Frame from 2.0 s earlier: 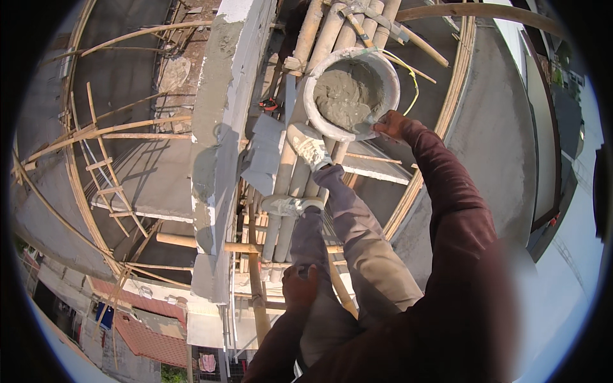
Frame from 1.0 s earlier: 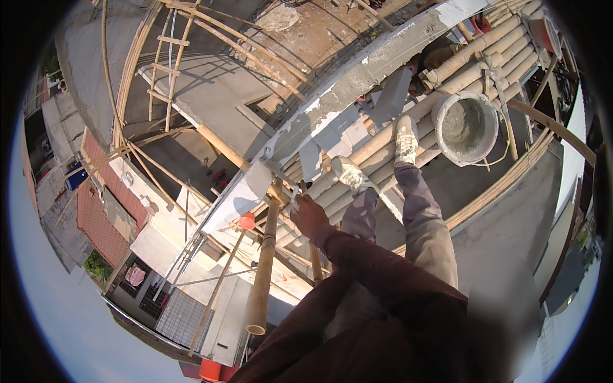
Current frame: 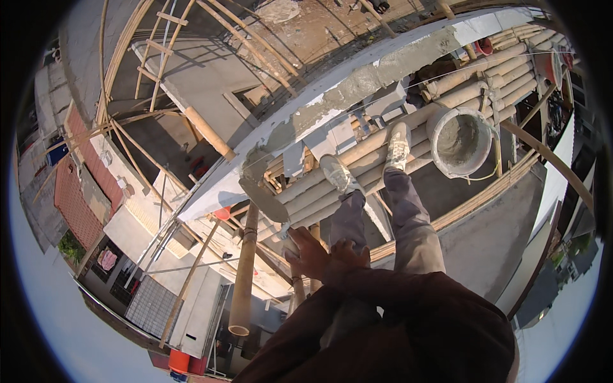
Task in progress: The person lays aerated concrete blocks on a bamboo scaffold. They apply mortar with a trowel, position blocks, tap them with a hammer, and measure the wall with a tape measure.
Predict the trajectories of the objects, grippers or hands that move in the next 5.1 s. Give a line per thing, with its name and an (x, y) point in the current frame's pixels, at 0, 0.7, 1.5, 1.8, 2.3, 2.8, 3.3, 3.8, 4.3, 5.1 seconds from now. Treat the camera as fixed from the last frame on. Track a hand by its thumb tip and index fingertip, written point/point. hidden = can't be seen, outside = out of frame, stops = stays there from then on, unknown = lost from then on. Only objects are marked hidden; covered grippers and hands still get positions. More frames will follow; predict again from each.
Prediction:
wooden-handled trowel: (274, 211) (330, 157) (460, 169) (454, 149) stops
white aerated concrete block: hidden hidden (417, 94) (415, 94) (407, 90) (419, 97) (446, 138) (371, 242) (371, 144) (313, 131)
left hand: (366, 250)/(350, 243) (374, 250)/(357, 243) (379, 141)/(367, 129) (395, 116)/(380, 93) (388, 107)/(375, 88) (390, 119)/(376, 96) (389, 198)/(367, 159) (301, 321)/(263, 294) (295, 209)/(266, 183) (265, 177)/(236, 157)
right hand: (285, 249)/(287, 226) (352, 169)/(348, 157) (446, 197)/(444, 197) (445, 177)/(455, 169) (461, 183)/(475, 169) (454, 199)/(467, 184) (403, 174)/(423, 130) (407, 183)/(393, 152) (450, 127)/(431, 82) (405, 89)/(378, 51)

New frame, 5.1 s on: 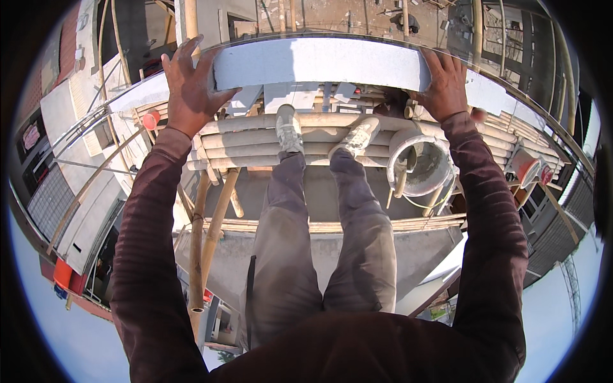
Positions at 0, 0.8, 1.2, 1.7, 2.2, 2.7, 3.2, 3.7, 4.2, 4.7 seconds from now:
white aerated concrete block: (321, 64) (310, 60) (319, 57) (312, 54) (312, 55) (322, 63) (311, 59) (310, 60) (314, 64) (308, 51)
left hand: (231, 87)/(220, 47) (232, 91)/(220, 46) (238, 89)/(217, 48) (242, 82)/(215, 39) (230, 85)/(213, 41) (225, 83)/(210, 40) (235, 88)/(214, 45) (236, 88)/(212, 44) (233, 86)/(193, 46) (208, 94)/(192, 82)

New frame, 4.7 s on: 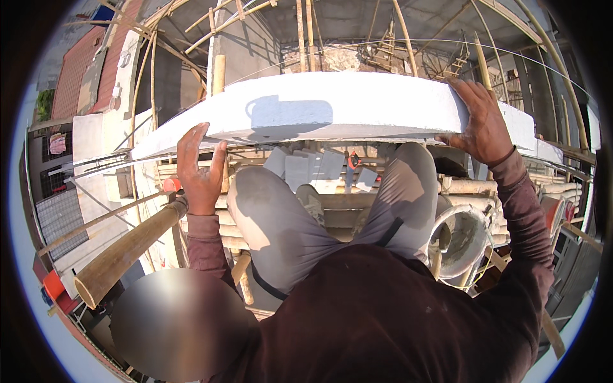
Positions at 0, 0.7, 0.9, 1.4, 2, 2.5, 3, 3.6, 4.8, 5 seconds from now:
white aerated concrete block: (335, 107) (440, 121) (431, 120) (352, 103) (371, 105) (465, 117) (469, 114) (476, 117) (477, 123) (478, 123)
hatchet hammer with wooden handle: hidden hidden hidden hidden hidden (473, 208) (482, 218) (492, 222) (515, 150) (502, 154)
left hand: (222, 145)/(207, 124) (232, 127)/(224, 98) (233, 127)/(229, 99) (470, 152)/(470, 111) (464, 131)/(460, 82) (434, 106)/(429, 64) (442, 116)/(427, 68) (438, 117)/(434, 71) (451, 124)/(449, 84) (451, 124)/(450, 83)
right hand: (446, 135)/(449, 80) (540, 127)/(547, 125) (522, 132)/(517, 136) (532, 139)/(522, 142) (534, 147)/(523, 144) (470, 219)/(472, 225) (466, 227)/(470, 227) (487, 229)/(488, 234) (510, 167)/(503, 161) (503, 169)/(500, 165)

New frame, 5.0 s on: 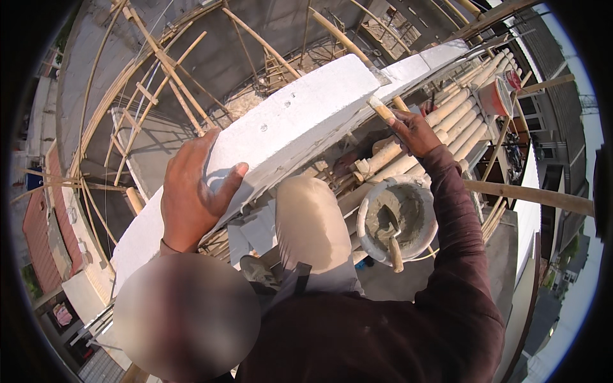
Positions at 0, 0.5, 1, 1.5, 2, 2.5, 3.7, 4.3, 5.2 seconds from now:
white aerated concrete block: (278, 134) (267, 144) (239, 158) (183, 210) (185, 208) (189, 207) (242, 162) (270, 146) (256, 150)
hatchet hammer with wooden handle: (381, 107) (338, 92) (292, 112) (316, 112) (323, 106) (187, 190) (403, 76) (420, 81) (415, 64)
left hand: (244, 167)/(217, 132) (240, 169)/(217, 134) (243, 169)/(214, 135) (162, 260)/(139, 249) (145, 274)/(125, 255) (145, 273)/(125, 255) (139, 281)/(123, 267) (231, 194)/(194, 138) (227, 196)/(192, 142)
right hand: (389, 122)/(388, 118) (367, 151)/(352, 101) (346, 154)/(321, 112) (359, 151)/(335, 116) (364, 147)/(342, 112) (244, 206)/(187, 194) (415, 135)/(422, 101) (421, 96)/(418, 94) (411, 130)/(432, 76)

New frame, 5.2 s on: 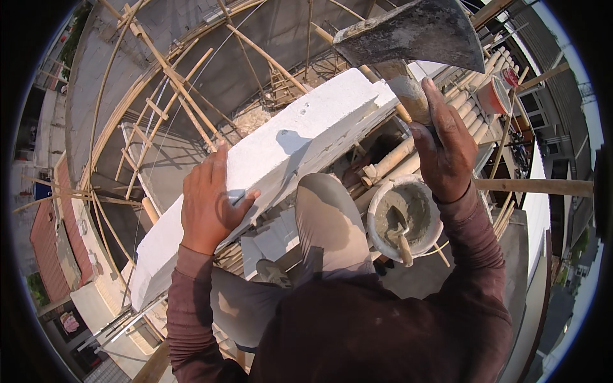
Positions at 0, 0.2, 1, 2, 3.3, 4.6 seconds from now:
white aerated concrete block: (278, 153) (270, 160) (263, 169) (242, 184) (235, 192) (235, 192)
hatchet hammer with wooden handle: (407, 72) (306, 121) (286, 135) (181, 218) (295, 294) (199, 326)
left hand: (253, 193)/(222, 145) (257, 193)/(225, 140) (266, 186)/(231, 137) (169, 269)/(151, 254) (228, 260)/(197, 228) (200, 349)/(199, 343)
right hand: (408, 126)/(419, 80) (367, 157)/(341, 117) (339, 166)/(311, 132) (238, 221)/(190, 212) (337, 346)/(355, 313) (426, 229)/(418, 239)

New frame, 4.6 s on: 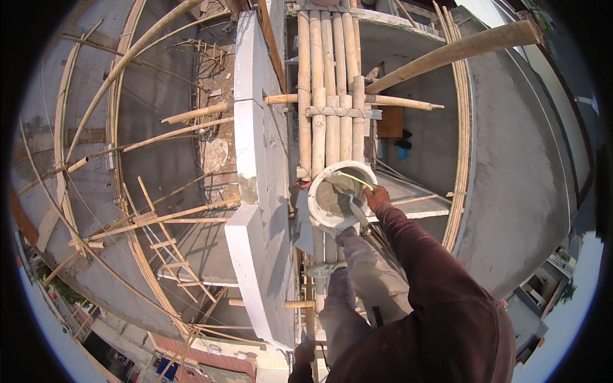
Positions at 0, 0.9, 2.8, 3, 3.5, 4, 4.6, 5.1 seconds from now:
white mortar bucket with yellow handle: (343, 196) (386, 124) (337, 48) stops
wooden-handled trowel: (351, 201) (351, 201) (352, 73) (363, 54) (353, 56) (341, 39) (263, 160) (272, 153)
hatchet hammer with wooden handle: (306, 335) (299, 283) (292, 78) (288, 84) (304, 119) (318, 135) (310, 136) (308, 149)
left hand: (315, 344)/(314, 341) (308, 307)/(308, 305) (300, 78)/(300, 85) (298, 81)/(299, 84) (337, 99)/(334, 95) (343, 115)/(344, 114) (335, 107)/(337, 107) (340, 125)/(339, 125)
right hand: (362, 187)/(366, 191) (397, 106)/(402, 117) (351, 66)/(355, 65) (353, 46)/(357, 47) (352, 51)/(358, 62) (344, 50)/(346, 61) (261, 125)/(252, 126) (276, 121)/(265, 119)

